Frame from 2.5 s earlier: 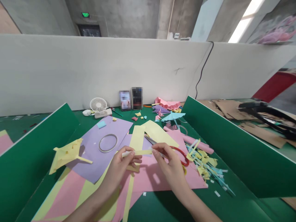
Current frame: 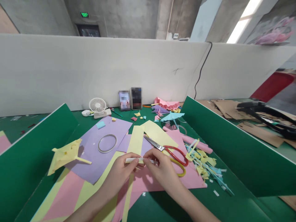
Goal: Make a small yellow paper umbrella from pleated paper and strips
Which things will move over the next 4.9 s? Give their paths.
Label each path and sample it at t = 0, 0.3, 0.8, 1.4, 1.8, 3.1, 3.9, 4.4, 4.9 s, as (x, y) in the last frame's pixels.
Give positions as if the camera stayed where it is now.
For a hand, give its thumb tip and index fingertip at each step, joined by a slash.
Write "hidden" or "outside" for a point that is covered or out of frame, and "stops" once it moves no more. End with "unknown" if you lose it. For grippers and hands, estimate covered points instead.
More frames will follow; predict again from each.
short yellow paper strip with tape: (139, 161) (139, 161) (138, 159) (137, 156) (141, 157) (142, 153) (139, 153) (138, 159) (138, 160)
white tape backing strip: hidden hidden (153, 155) (151, 151) (156, 145) (159, 144) (158, 147) (151, 156) (150, 156)
left hand: (141, 157)/(144, 159) (141, 156)/(144, 159) (140, 155)/(141, 158) (136, 151)/(136, 165) (138, 155)/(140, 162) (132, 148)/(137, 153) (137, 153)/(140, 156) (139, 155)/(144, 155) (141, 157)/(147, 158)
right hand: (147, 159)/(144, 162) (147, 159)/(144, 162) (151, 152)/(150, 153) (148, 156)/(150, 150) (153, 151)/(155, 143) (155, 148)/(157, 142) (157, 145)/(154, 145) (147, 156)/(145, 156) (147, 157)/(145, 159)

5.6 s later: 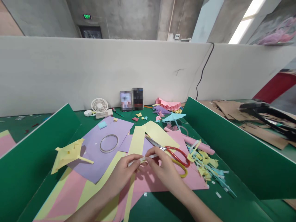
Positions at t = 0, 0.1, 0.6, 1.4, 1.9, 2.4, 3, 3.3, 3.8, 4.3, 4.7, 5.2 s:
short yellow paper strip with tape: (140, 161) (139, 160) (132, 155) (129, 152) (127, 147) (130, 147) (134, 151) (135, 151) (127, 139) (122, 135) (111, 133) (109, 129)
scissors with red and yellow handles: (168, 153) (168, 153) (168, 153) (168, 153) (168, 153) (168, 153) (168, 153) (168, 153) (167, 152) (166, 146) (139, 170) (132, 177)
white tape backing strip: (152, 156) (155, 154) (160, 148) (156, 150) (148, 167) (153, 185) (160, 214) (160, 214) (160, 214) (160, 214) (160, 214) hidden
left hand: (142, 158)/(147, 158) (141, 156)/(145, 157) (136, 151)/(135, 155) (133, 148)/(132, 151) (132, 148)/(129, 152) (133, 150)/(131, 155) (139, 154)/(134, 160) (142, 156)/(139, 166) (132, 150)/(126, 164) (125, 146)/(119, 160) (113, 141)/(111, 155) (114, 140)/(112, 152)
right hand: (149, 156)/(147, 157) (150, 154)/(149, 155) (157, 147)/(156, 148) (154, 149)/(150, 149) (153, 167)/(148, 172) (165, 216)/(157, 207) (144, 165)/(143, 169) (144, 159)/(143, 168) (173, 158)/(170, 154) (167, 153)/(167, 145) (145, 202)/(134, 171) outside/(130, 179)

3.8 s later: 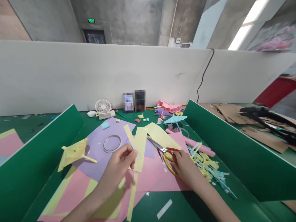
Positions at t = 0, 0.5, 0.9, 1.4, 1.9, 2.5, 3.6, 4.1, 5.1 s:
short yellow paper strip with tape: (131, 139) (127, 135) (117, 133) (115, 129) (117, 130) (118, 130) (122, 134) (120, 135) (121, 142)
scissors with red and yellow handles: (168, 154) (168, 147) (144, 167) (138, 174) (139, 173) (140, 173) (142, 172) (141, 173) (139, 174)
left hand: (136, 150)/(131, 162) (130, 145)/(125, 159) (119, 141)/(117, 153) (120, 139)/(118, 150) (122, 140)/(121, 149) (123, 140)/(121, 151) (127, 143)/(123, 155) (121, 138)/(120, 152) (121, 142)/(119, 158)
right hand: (174, 159)/(172, 156) (169, 153)/(169, 146) (150, 196)/(138, 170) (136, 220)/(134, 177) (133, 188)/(135, 174) (134, 191)/(137, 180) (134, 191)/(139, 181) (137, 193)/(138, 183) (130, 200)/(136, 183)

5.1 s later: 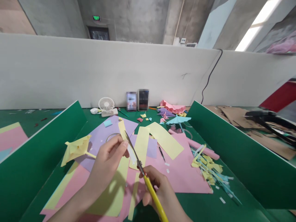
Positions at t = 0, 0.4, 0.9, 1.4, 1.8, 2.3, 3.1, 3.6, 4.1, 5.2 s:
short yellow paper strip with tape: (126, 141) (127, 141) (126, 145) (127, 148) (127, 148) (127, 149) (130, 158) (132, 158) (139, 163) (141, 145)
scissors with red and yellow handles: (143, 173) (144, 174) (142, 175) (141, 174) (142, 174) (143, 174) (141, 174) (144, 175) (154, 166) (159, 166)
left hand: (126, 141)/(124, 156) (124, 139)/(125, 155) (123, 139)/(121, 156) (124, 140)/(120, 157) (124, 141)/(120, 159) (121, 139)/(120, 157) (126, 143)/(120, 159) (129, 143)/(122, 159) (138, 148)/(129, 164) (143, 151)/(141, 161)
right hand: (133, 199)/(140, 182) (142, 191)/(142, 183) (132, 203)/(139, 183) (146, 216)/(138, 182) (129, 205)/(141, 184) (133, 196)/(140, 184) (145, 215)/(139, 183) (135, 193)/(142, 186) (150, 168)/(147, 173) (152, 162)/(150, 172)

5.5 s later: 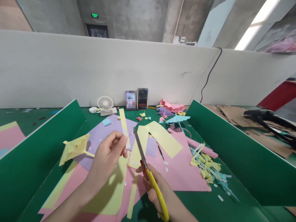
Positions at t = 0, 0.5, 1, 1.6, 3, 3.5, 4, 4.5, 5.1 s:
scissors with red and yellow handles: (147, 169) (142, 174) stops
left hand: (127, 136)/(125, 147) (127, 138)/(125, 148) (127, 138)/(125, 149) (128, 139)/(126, 150) (127, 137)/(126, 150) (128, 138)/(125, 150) (127, 138)/(124, 151) (127, 140)/(123, 152) (129, 141)/(123, 155)
right hand: (150, 195)/(136, 173) (148, 202)/(132, 176) (147, 204)/(132, 175) (144, 199)/(133, 177) (144, 198)/(134, 177) (141, 199)/(133, 180) (130, 193)/(134, 181) (142, 204)/(132, 180) (137, 197)/(134, 181)

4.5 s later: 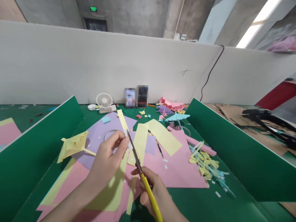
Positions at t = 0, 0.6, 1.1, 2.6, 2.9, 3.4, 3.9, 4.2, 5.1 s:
short yellow paper strip with tape: (125, 129) (126, 131) (126, 133) (127, 140) (127, 142) (124, 140) (127, 142) (124, 141) (127, 143)
left hand: (128, 137)/(123, 150) (129, 139)/(123, 152) (123, 134)/(120, 151) (126, 138)/(121, 150) (124, 138)/(120, 151) (121, 137)/(117, 150) (123, 140)/(119, 152) (122, 138)/(117, 151) (124, 140)/(119, 152)
right hand: (142, 202)/(132, 178) (137, 194)/(133, 179) (130, 189)/(133, 179) (148, 205)/(134, 183) (148, 213)/(131, 178) outside/(130, 178) (148, 211)/(131, 178) (147, 219)/(130, 177) (129, 192)/(134, 182)

